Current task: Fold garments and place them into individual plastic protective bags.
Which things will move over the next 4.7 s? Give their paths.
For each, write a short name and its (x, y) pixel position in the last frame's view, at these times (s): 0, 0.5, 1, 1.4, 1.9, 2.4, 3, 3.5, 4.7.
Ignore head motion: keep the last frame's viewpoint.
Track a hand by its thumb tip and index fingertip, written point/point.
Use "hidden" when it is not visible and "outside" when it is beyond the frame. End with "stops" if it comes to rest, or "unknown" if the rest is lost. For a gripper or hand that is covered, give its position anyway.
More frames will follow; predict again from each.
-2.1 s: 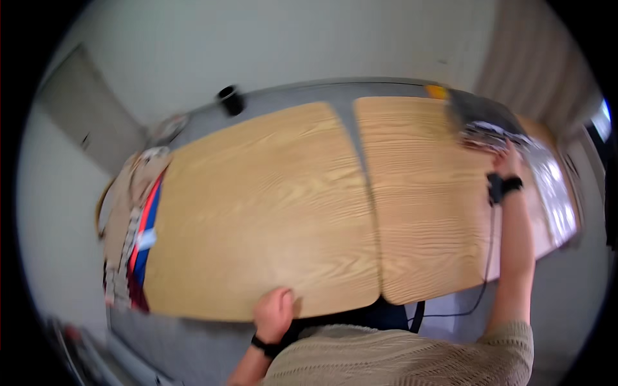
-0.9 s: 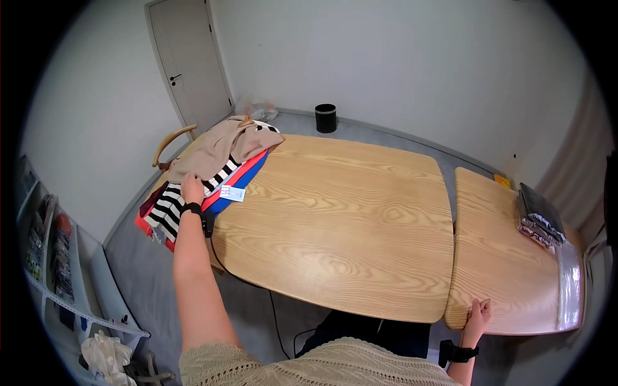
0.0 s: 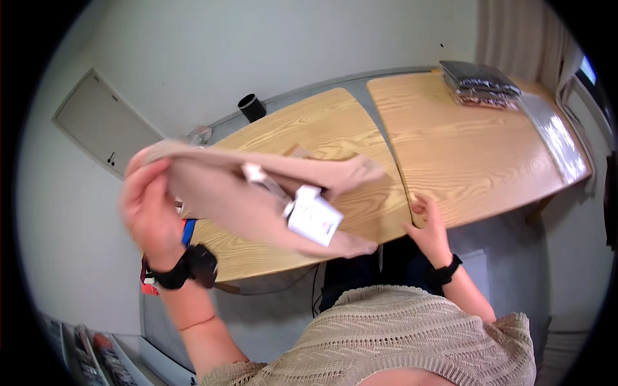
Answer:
beige long-sleeve top: (266, 198) (301, 228) (349, 137) (345, 202) (346, 206) (328, 209) (346, 198) (354, 201) (320, 212)
left hand: (157, 178)/(161, 163) (100, 226)/(100, 213) (84, 239)/(78, 226) (206, 178)/(212, 167) (326, 278)/(324, 254) (323, 281)/(328, 252) (318, 281)/(326, 252) (287, 289)/(301, 263) (245, 258)/(243, 256)
right hand: (404, 223)/(417, 197) (445, 163)/(429, 154) unknown

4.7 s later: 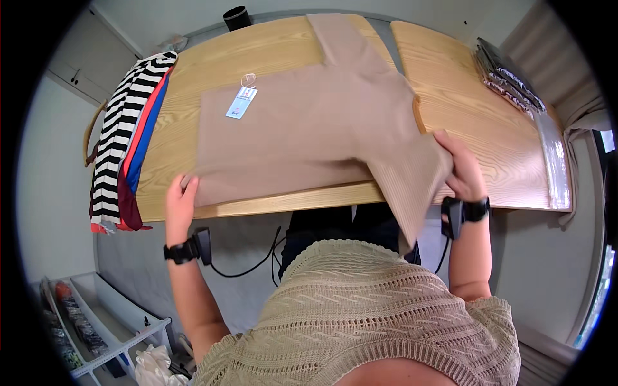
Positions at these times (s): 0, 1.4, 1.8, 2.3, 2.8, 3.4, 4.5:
beige long-sleeve top: (319, 125) (340, 118) (342, 112) (341, 116) (320, 125) (312, 129) (325, 125)
left hand: (196, 179)/(193, 177) (356, 206)/(356, 173) (323, 166)/(329, 144) (208, 94)/(241, 62) (203, 181)/(212, 168) (199, 185)/(209, 176) (234, 194)/(231, 163)
right hand: (440, 139)/(426, 140) (376, 185)/(374, 190) (362, 188)/(352, 172) (418, 155)/(427, 145) (426, 159)/(432, 153) (429, 161)/(434, 153) (367, 186)/(366, 155)

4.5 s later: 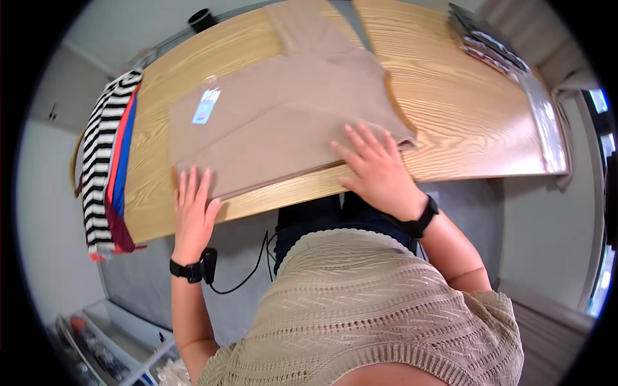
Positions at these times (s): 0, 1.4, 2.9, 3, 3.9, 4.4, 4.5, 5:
beige long-sleeve top: (295, 116) (293, 118) (294, 126) (293, 125) (279, 117) (293, 136) (283, 140) (267, 152)
left hand: (215, 201)/(207, 171) (215, 104)/(207, 106) (173, 152)/(182, 142) (172, 151)/(181, 140) (242, 155)/(235, 108) (267, 190)/(263, 155) (257, 197)/(251, 163) (217, 209)/(210, 188)
right hand: (347, 174)/(342, 141) (335, 46)/(342, 38) (372, 40)/(387, 57) (369, 31)/(382, 49) (337, 149)/(317, 137) (389, 82)/(379, 65) (377, 86)/(367, 68) (353, 85)/(339, 79)

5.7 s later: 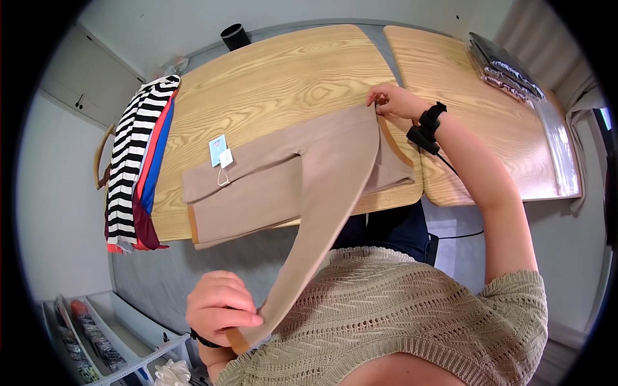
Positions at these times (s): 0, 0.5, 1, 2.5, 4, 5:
beige long-sleeve top: (301, 169) (290, 173) (291, 173) (293, 173) stops
left hand: (266, 324)/(258, 319) (177, 188)/(177, 189) (185, 184)/(186, 185) (196, 159)/(198, 158) (204, 162)/(205, 150) (200, 196)/(189, 207)
right hand: (379, 112)/(371, 106) (378, 105)/(377, 105) (369, 106)/(382, 109) stops

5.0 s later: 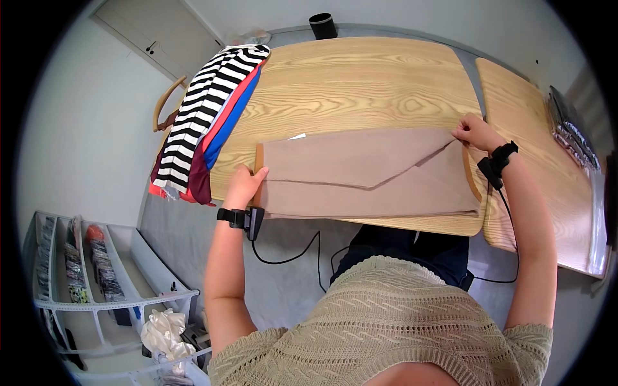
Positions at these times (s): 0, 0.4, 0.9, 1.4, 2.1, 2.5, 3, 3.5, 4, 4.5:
beige long-sleeve top: (369, 172) (374, 178) (380, 178) (378, 170) (358, 177) (360, 168) (413, 173) (400, 169) (404, 164) (407, 166)
left hand: (267, 168)/(250, 175) (284, 175)/(269, 190) (275, 181)/(276, 193) (273, 183)/(282, 183) (240, 177)/(261, 165) (287, 141)/(306, 134) (460, 132)/(453, 133) (430, 151)/(431, 139) (399, 218)/(407, 188) (402, 220)/(411, 188)
right hand: (453, 133)/(463, 137) (441, 140)/(438, 120) (402, 173)/(408, 141) (352, 212)/(353, 181) (354, 205)/(357, 174) (353, 209)/(352, 180) (377, 211)/(377, 199) (379, 205)/(376, 190) (424, 231)/(424, 225) (487, 186)/(488, 176)

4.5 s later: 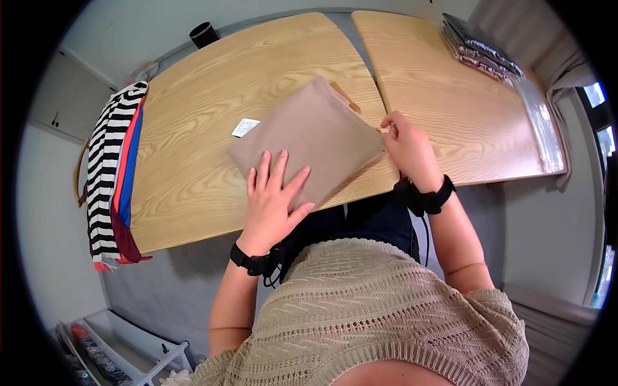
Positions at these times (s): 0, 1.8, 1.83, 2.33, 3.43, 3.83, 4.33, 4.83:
beige long-sleeve top: (307, 145) (273, 151) (273, 151) (273, 151) (273, 151) (273, 151) (273, 151) (275, 157)
clear plastic bag: (541, 125) (543, 120) (542, 120) (540, 119) (420, 80) (395, 81) (414, 106) (414, 106)
left hand: (309, 205)/(305, 169) (310, 193)/(290, 162) (310, 193)/(290, 161) (308, 194)/(297, 160) (266, 216)/(257, 183) (265, 218)/(257, 184) (254, 225)/(249, 190) (254, 218)/(249, 192)
right hand: (389, 135)/(387, 124) (540, 153)/(539, 153) (542, 152)/(540, 152) (549, 131)/(547, 130) (378, 115)/(374, 111) (377, 81)/(380, 66) (401, 142)/(387, 126) (295, 119)/(312, 127)

